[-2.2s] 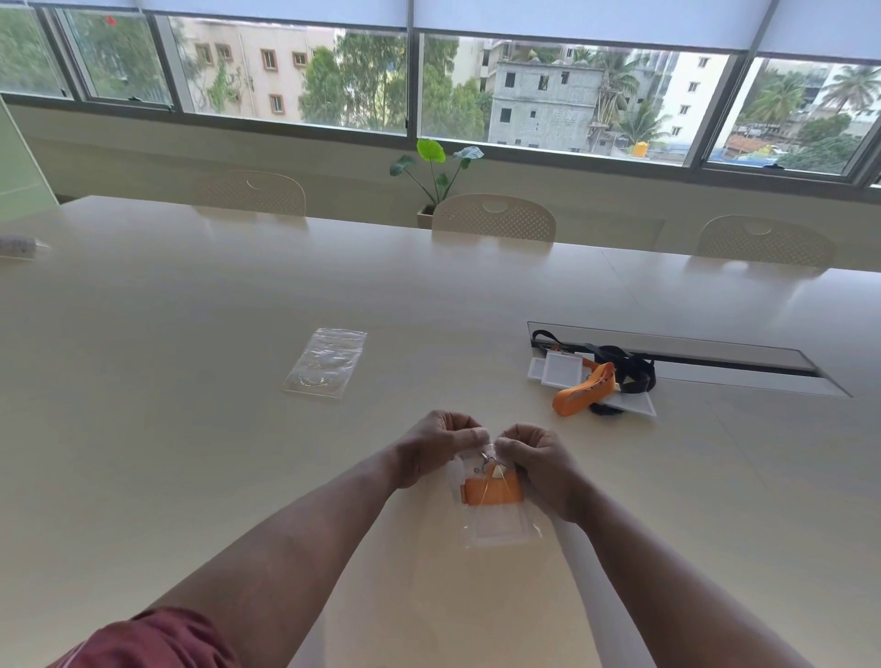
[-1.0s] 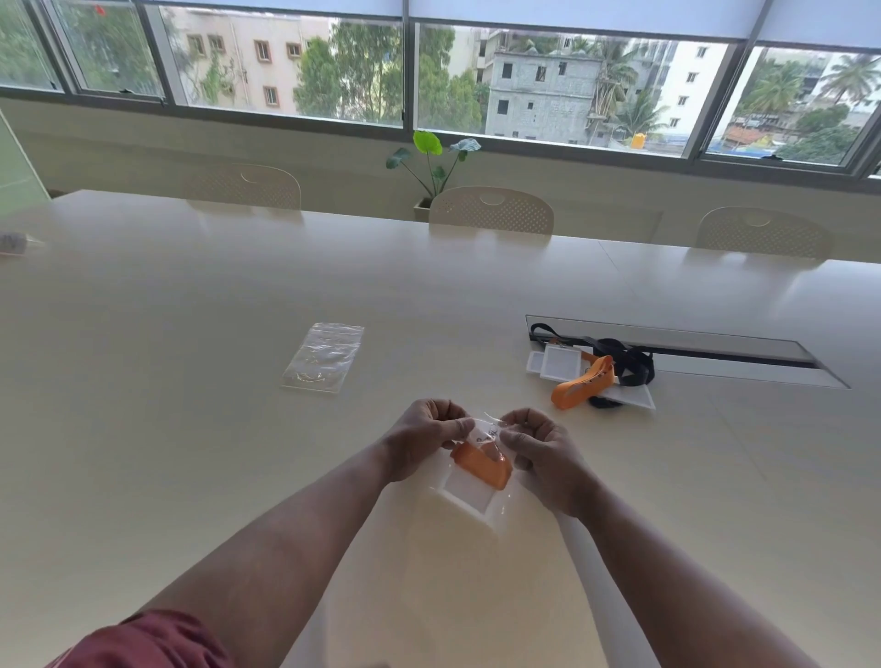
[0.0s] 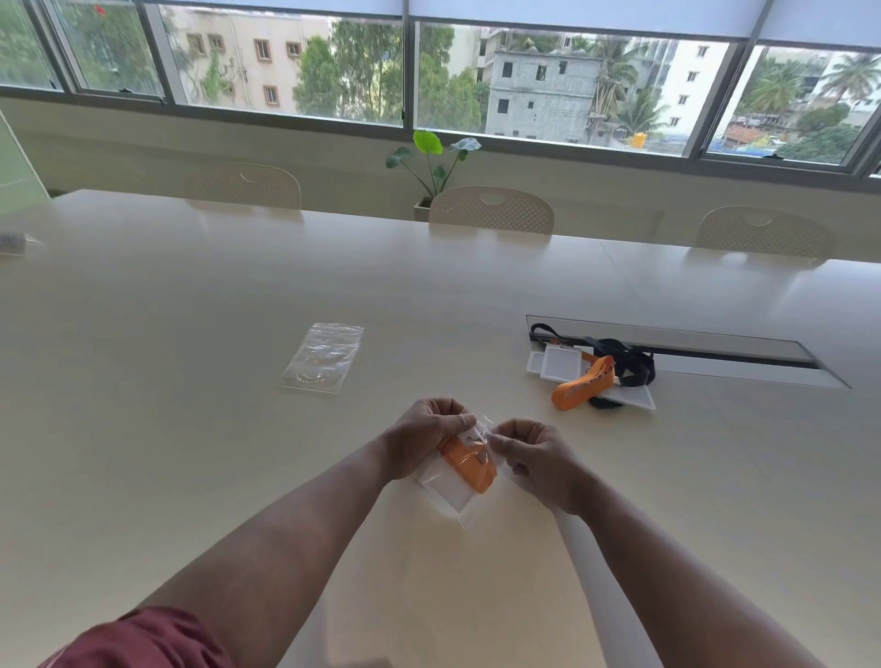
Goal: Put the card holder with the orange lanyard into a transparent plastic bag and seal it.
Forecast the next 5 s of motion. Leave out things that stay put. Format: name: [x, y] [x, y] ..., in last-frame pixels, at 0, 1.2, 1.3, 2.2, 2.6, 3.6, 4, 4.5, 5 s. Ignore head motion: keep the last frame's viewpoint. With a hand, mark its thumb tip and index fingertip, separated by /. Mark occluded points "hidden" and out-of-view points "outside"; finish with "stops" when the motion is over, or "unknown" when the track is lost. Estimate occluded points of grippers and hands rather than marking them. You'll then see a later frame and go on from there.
clear plastic bag containing card holder with orange lanyard: [463, 470] [464, 476] [464, 477] [469, 484] [469, 483] [464, 487] [463, 487] [461, 493] [460, 499]
left hand: [475, 423]/[471, 426] [474, 427]/[470, 430] [475, 426]/[470, 429] [475, 432]/[468, 435] [475, 432]/[468, 434] [478, 438]/[473, 437] [478, 440]/[473, 439] [481, 449]/[477, 448] [479, 453]/[478, 452]
right hand: [489, 443]/[488, 444] [493, 443]/[494, 456] [495, 443]/[493, 456] [499, 445]/[505, 456] [506, 454]/[502, 456] [498, 453]/[499, 462] [496, 466]/[499, 470] [501, 475]/[502, 480] [501, 481]/[499, 481]

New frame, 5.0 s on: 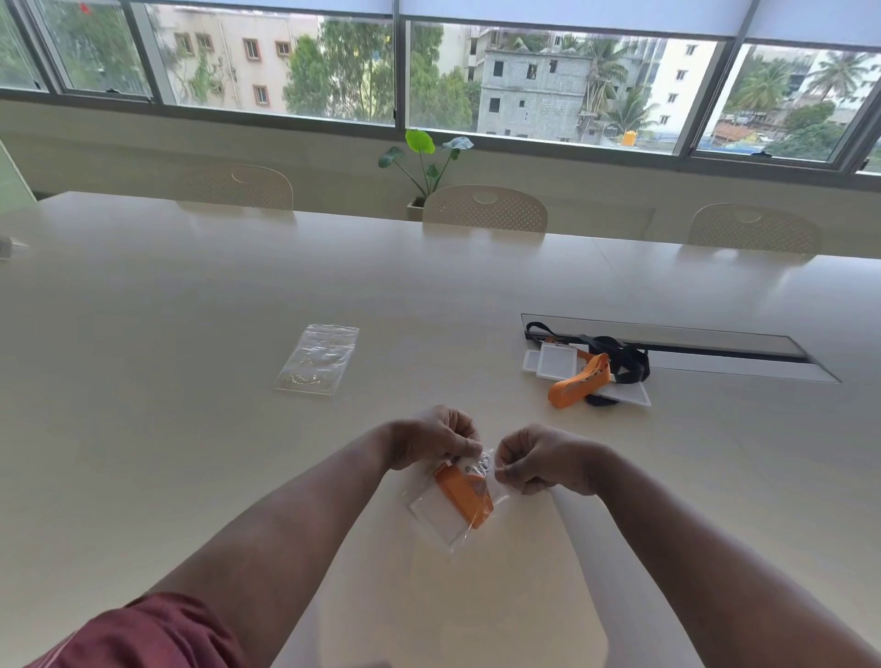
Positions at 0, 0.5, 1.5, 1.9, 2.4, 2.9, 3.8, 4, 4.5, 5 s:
clear plastic bag containing card holder with orange lanyard: [458, 499] [462, 499] [494, 489] [495, 492] [498, 492] [500, 497] [502, 501] stops
right hand: [499, 480]/[498, 480] [504, 483]/[504, 482] [500, 449]/[497, 446] [499, 451]/[494, 449] [498, 452]/[493, 451] [497, 456]/[491, 455] [498, 461]/[493, 458] [496, 462]/[494, 460] [498, 462]/[492, 459] [489, 450]/[493, 453]

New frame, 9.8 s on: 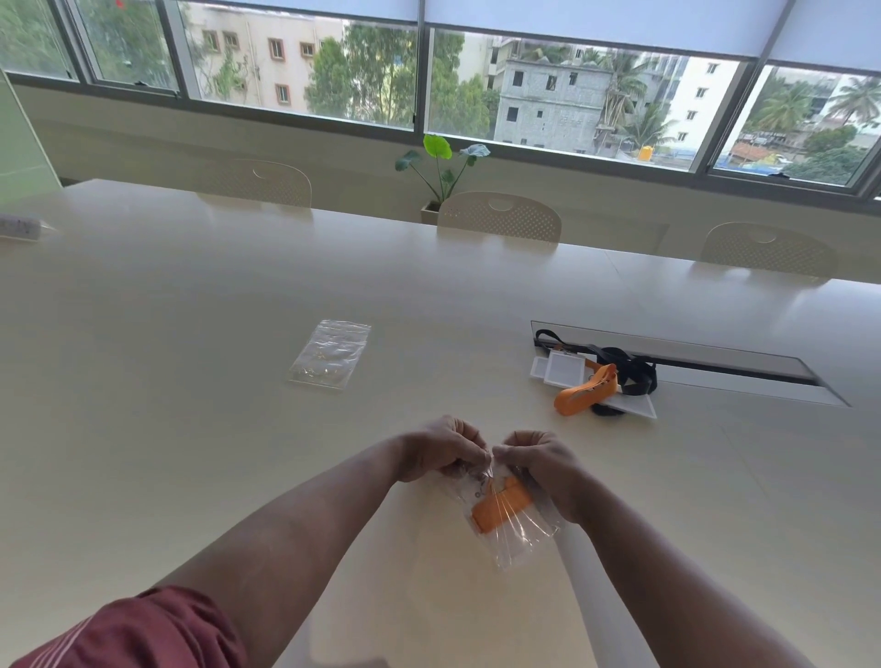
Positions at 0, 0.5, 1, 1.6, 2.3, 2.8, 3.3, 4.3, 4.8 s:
clear plastic bag containing card holder with orange lanyard: [505, 510] [505, 506] [506, 499] [498, 500] [500, 490] [497, 494] [499, 496] [491, 501] [487, 506]
left hand: [486, 465]/[485, 464] [490, 456]/[488, 460] [477, 464]/[475, 451] [455, 468]/[458, 457] [472, 456]/[468, 453] [469, 454]/[470, 446] [467, 459]/[466, 457] [468, 453]/[466, 447] [466, 458]/[456, 442]

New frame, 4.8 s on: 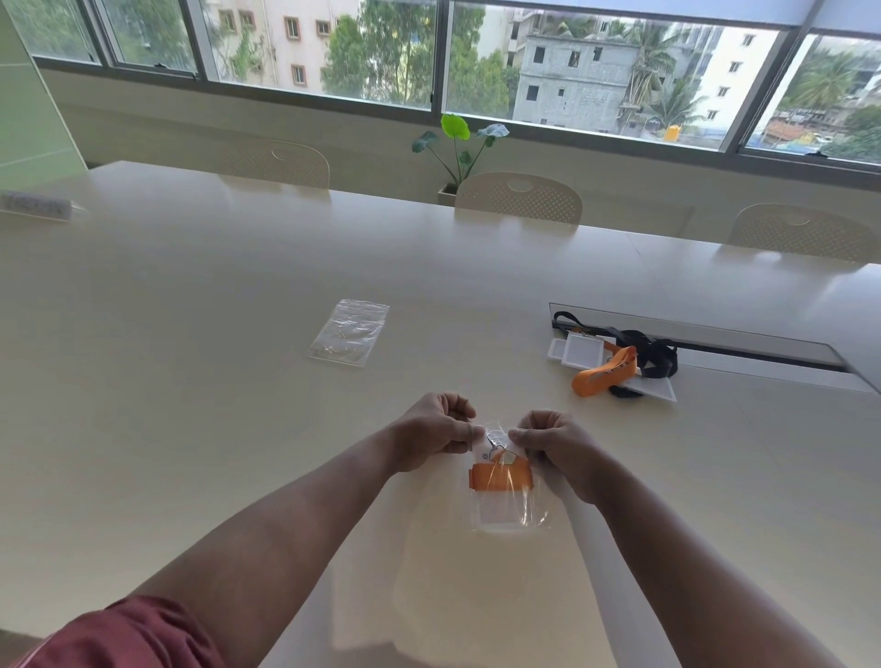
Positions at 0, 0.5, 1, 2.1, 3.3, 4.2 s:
left hand: [483, 435]/[473, 418] [488, 440]/[483, 426] [480, 444]/[476, 422] [490, 440]/[493, 432] [498, 440]/[492, 446] [495, 434]/[493, 442]
right hand: [507, 437]/[520, 441] [510, 440]/[520, 443] [503, 445]/[506, 450] [500, 435]/[503, 445] stops

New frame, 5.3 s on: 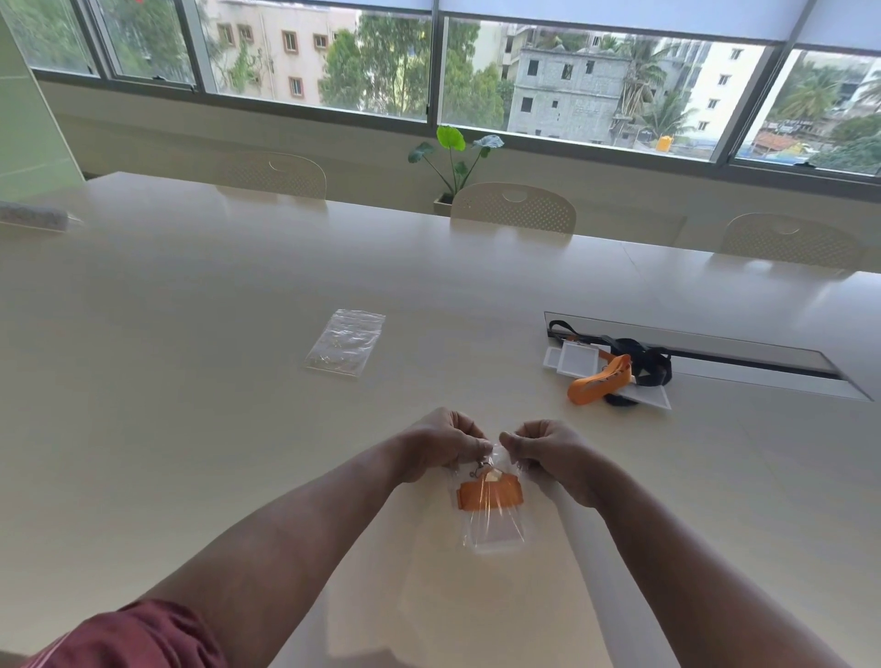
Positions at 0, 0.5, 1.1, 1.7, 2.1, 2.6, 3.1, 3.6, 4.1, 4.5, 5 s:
clear plastic bag containing card holder with orange lanyard: [491, 499] [501, 506] [504, 503] [506, 503] [498, 502] [481, 505] [461, 486] [417, 446] [303, 372] [252, 340] [236, 330]
left hand: [491, 451]/[487, 454] [493, 455]/[491, 458] [482, 461]/[486, 451] [480, 457]/[475, 437] [472, 459]/[458, 439] [454, 461]/[429, 439] [444, 430]/[439, 424] [410, 422]/[399, 404] [287, 359]/[272, 345] [251, 342]/[238, 324] [235, 331]/[229, 318]
right hand: [496, 437]/[508, 455] [495, 452]/[504, 461] [497, 453]/[499, 459] [488, 451]/[493, 456] [481, 451]/[488, 459] [489, 457]/[494, 456] [485, 448]/[482, 440] [438, 410]/[443, 398] [317, 382]/[339, 356] [267, 353]/[270, 338] [246, 348]/[242, 342]

